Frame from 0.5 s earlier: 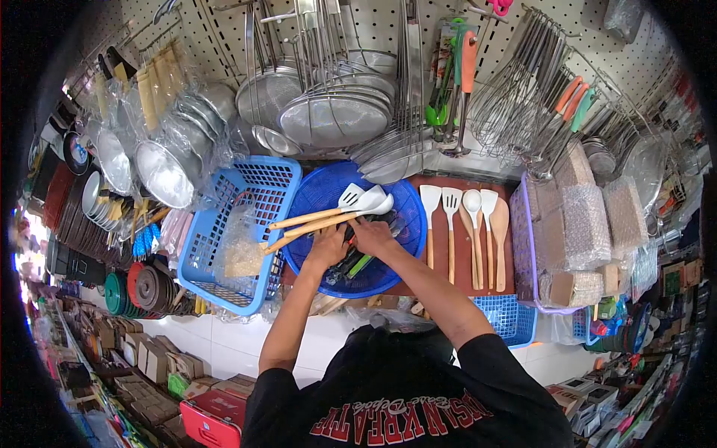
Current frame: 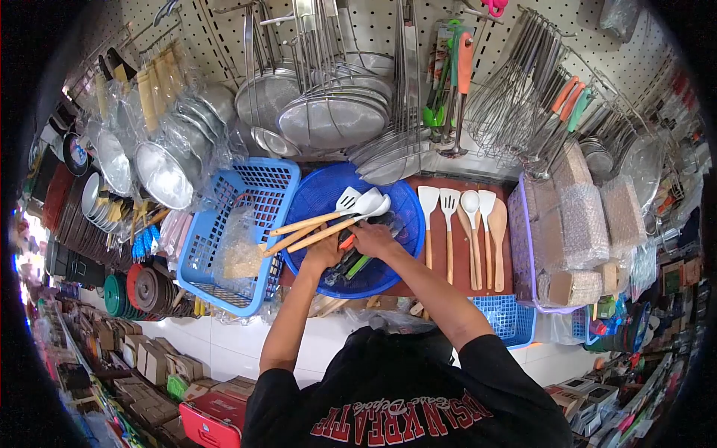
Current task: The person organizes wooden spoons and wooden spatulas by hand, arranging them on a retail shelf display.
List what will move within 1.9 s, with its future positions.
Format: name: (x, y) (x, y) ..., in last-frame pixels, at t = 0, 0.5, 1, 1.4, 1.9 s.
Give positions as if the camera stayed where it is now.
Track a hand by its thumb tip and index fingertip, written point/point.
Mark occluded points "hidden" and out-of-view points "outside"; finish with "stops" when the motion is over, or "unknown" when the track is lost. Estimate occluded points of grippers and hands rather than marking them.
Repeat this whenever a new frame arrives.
white slotted spatula with wooden handle: (319, 218) (320, 221) (317, 218) (317, 218) (342, 240)
left hand: (346, 251)/(342, 220) (342, 250)/(337, 226) (334, 248)/(335, 221) (332, 243)/(334, 220) (340, 242)/(336, 221)
right hand: (356, 239)/(353, 227) (341, 224)/(343, 224) (336, 236)/(329, 234) (327, 222)/(320, 228) (336, 229)/(330, 233)

